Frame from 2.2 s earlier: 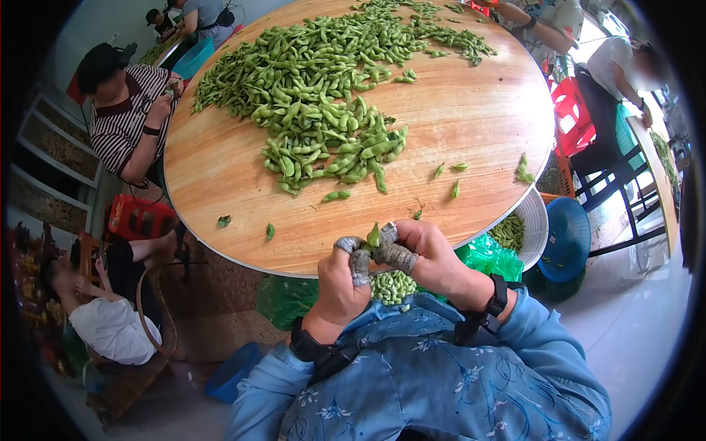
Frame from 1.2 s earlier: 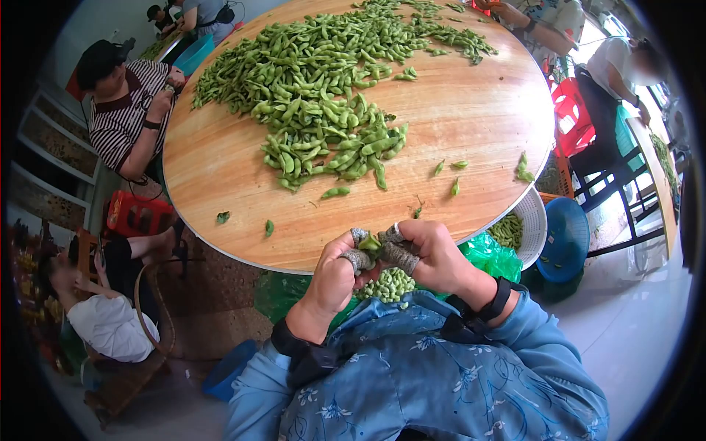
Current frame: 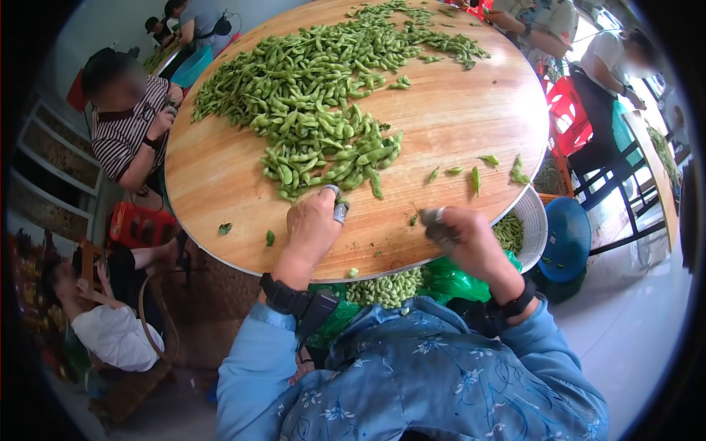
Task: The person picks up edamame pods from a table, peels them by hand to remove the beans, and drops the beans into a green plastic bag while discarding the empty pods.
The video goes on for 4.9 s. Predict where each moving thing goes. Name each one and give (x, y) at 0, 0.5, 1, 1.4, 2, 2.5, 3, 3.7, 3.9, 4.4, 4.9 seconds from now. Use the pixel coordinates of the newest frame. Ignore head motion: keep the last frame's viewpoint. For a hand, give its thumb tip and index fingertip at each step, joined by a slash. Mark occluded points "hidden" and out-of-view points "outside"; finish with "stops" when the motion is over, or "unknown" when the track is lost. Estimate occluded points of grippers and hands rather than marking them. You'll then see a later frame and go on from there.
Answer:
green edamame pod: (340, 203) (336, 210) (376, 241) (377, 239) (383, 242) (375, 244) (381, 238) (370, 243) (368, 245) (386, 230) (448, 172)
left hand: (342, 205)/(334, 196) (344, 222)/(337, 213) (382, 259)/(389, 241) (377, 254)/(374, 246) (367, 263)/(369, 248) (360, 247)/(367, 245) (369, 255)/(370, 243) (362, 247)/(373, 244) (364, 255)/(376, 244) (375, 256)/(384, 244) (403, 303)/(406, 294)
right hand: (429, 231)/(427, 220) (391, 243)/(390, 240) (389, 244)/(382, 237) (401, 242)/(392, 232) (393, 241)/(385, 247) (387, 254)/(382, 250) (387, 245)/(378, 245) (388, 262)/(390, 250) (391, 265)/(393, 252) (398, 241)/(396, 232) (405, 244)/(394, 227)

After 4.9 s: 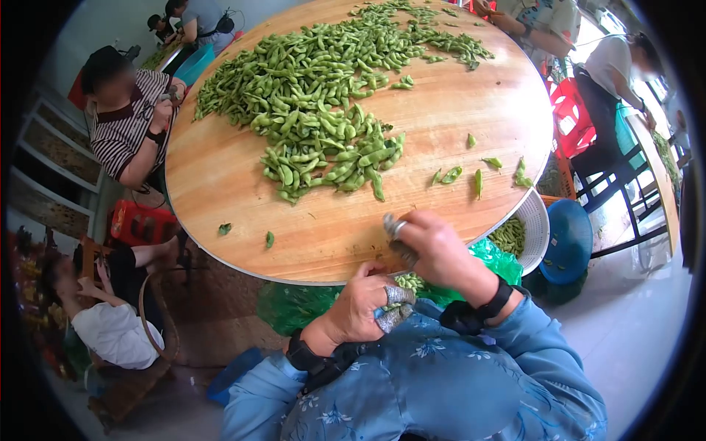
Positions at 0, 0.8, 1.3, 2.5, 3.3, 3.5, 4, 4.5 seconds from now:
green edamame pod: hidden (348, 218) (372, 241) (379, 250) (440, 196) (457, 156) stops
green edamame pod: hidden hidden hidden hidden hidden hidden (329, 174) (392, 234)
left hand: (403, 307)/(407, 298) (345, 210)/(344, 203) (369, 256)/(375, 246) (375, 267)/(373, 260) (349, 258)/(355, 249) (374, 291)/(379, 284) (329, 180)/(330, 172) (383, 251)/(377, 242)
right hand: (407, 247)/(395, 230) (397, 240)/(386, 222) (395, 258)/(389, 236) (385, 254)/(377, 258) (447, 204)/(445, 198) (484, 190)/(486, 181) (432, 221)/(433, 207) (406, 238)/(390, 238)

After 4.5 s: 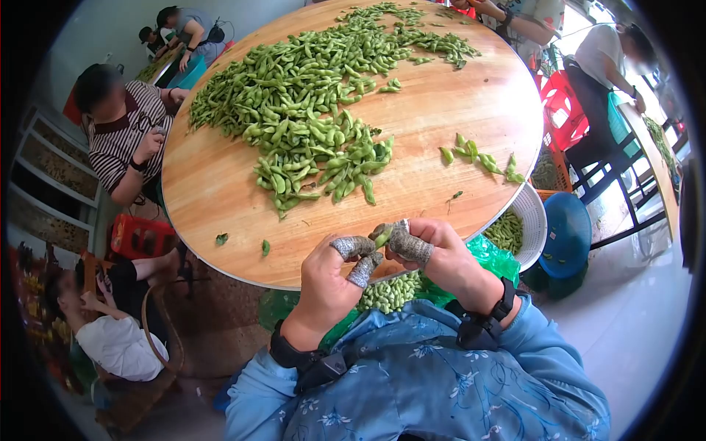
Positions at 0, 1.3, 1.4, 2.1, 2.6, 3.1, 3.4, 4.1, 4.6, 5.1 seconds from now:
green edamame pod: (382, 237) (379, 247) (377, 251) (376, 247) (358, 261) (363, 245) (363, 249) hidden hidden hidden
green edamame pod: hidden hidden hidden hidden hidden hidden hidden (326, 190) (334, 215) (370, 240)
left hand: (374, 255)/(367, 246) (363, 268)/(367, 249) (366, 269)/(371, 253) (376, 260)/(368, 259) (345, 239)/(369, 254) (365, 252)/(377, 252) (359, 254)/(374, 246) (326, 193)/(323, 187) (332, 220)/(328, 216) (358, 252)/(365, 242)
right hand: (395, 241)/(380, 241) (388, 246)/(378, 251) (390, 248)/(379, 252) (384, 251)/(375, 253) (376, 271)/(376, 258) (377, 258)/(374, 257) (386, 257)/(386, 249) (552, 140)/(543, 135) (411, 239)/(400, 224) (380, 237)/(369, 230)

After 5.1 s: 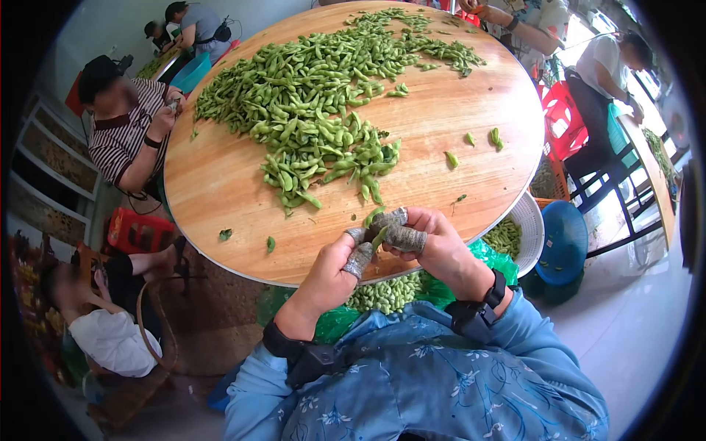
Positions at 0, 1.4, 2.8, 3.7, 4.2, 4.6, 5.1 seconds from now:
green edamame pod: (379, 237) (380, 252) (376, 236) (372, 231) (407, 231) (391, 250) (380, 258)
left hand: (366, 250)/(373, 240) (374, 272)/(369, 262) (376, 253)/(366, 249) (358, 236)/(372, 240) (383, 262)/(392, 254) (386, 268)/(387, 255) (382, 272)/(389, 259)
right hand: (390, 234)/(378, 227) (396, 240)/(384, 244) (384, 239)/(376, 244) (378, 242)/(377, 242) (413, 236)/(416, 231) (397, 249)/(396, 252) (391, 266)/(395, 257)

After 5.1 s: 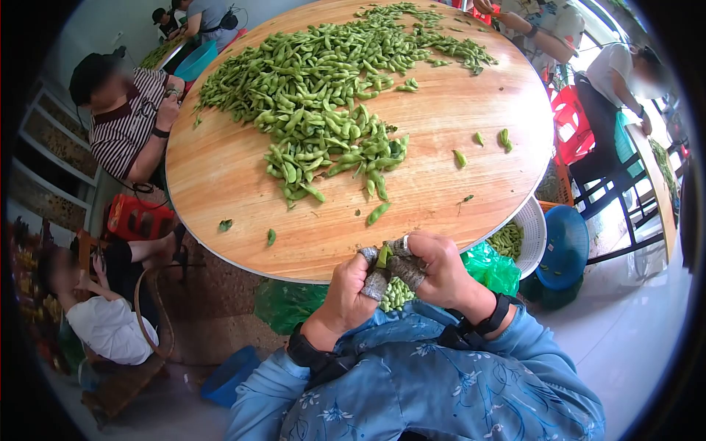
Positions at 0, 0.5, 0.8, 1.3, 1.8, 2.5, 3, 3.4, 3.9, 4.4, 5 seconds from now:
green edamame pod: (383, 256) (396, 255) (500, 190) stops
green edamame pod: (312, 192) (312, 192) (312, 192) (342, 210) (380, 236) (353, 240) (338, 240) (369, 241) (376, 238) (383, 245) (381, 237)
left hand: (385, 271)/(392, 258) (380, 278)/(385, 261) (340, 219)/(327, 211) (336, 224)/(330, 219) (359, 257)/(366, 241) (332, 268)/(336, 250) (327, 249)/(339, 251) (363, 253)/(362, 251) (357, 226)/(375, 237) (380, 253)/(392, 249) (378, 252)/(387, 235)
right hand: (395, 265)/(399, 256) (407, 261)/(410, 251) (506, 202)/(509, 190) (392, 238)/(384, 228) (390, 234)/(383, 238) (363, 241)/(359, 248) (352, 245)/(343, 239) (375, 253)/(368, 251) (393, 252)/(400, 247) (398, 268)/(398, 260) (398, 245)/(392, 239)

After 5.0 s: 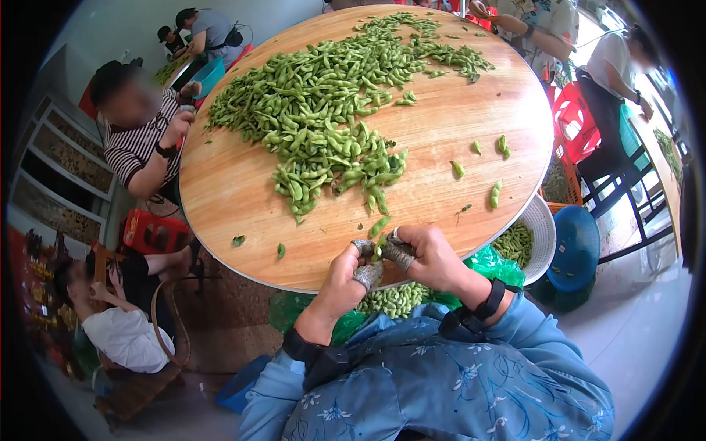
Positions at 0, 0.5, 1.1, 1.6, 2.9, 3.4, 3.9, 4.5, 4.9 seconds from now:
green edamame pod: (378, 249) (386, 249) (413, 229) (496, 164) stops
green edamame pod: (378, 226) (378, 226) (378, 226) (381, 222) (392, 248) (393, 253) (390, 252) (476, 203) (491, 196)
left hand: (377, 263)/(385, 247) (376, 261)/(384, 251) (375, 267)/(384, 258) (370, 232)/(371, 228) (383, 258)/(380, 252) (387, 262)/(392, 261) (383, 261)/(388, 263) (380, 276)/(388, 264) (349, 179)/(346, 167)
right hand: (395, 256)/(390, 251) (406, 258)/(403, 248) (421, 232)/(420, 232) (449, 224)/(442, 214) (403, 249)/(395, 254) (406, 250)/(392, 255) (404, 253)/(390, 258) (489, 204)/(484, 190) (499, 202)/(498, 193)

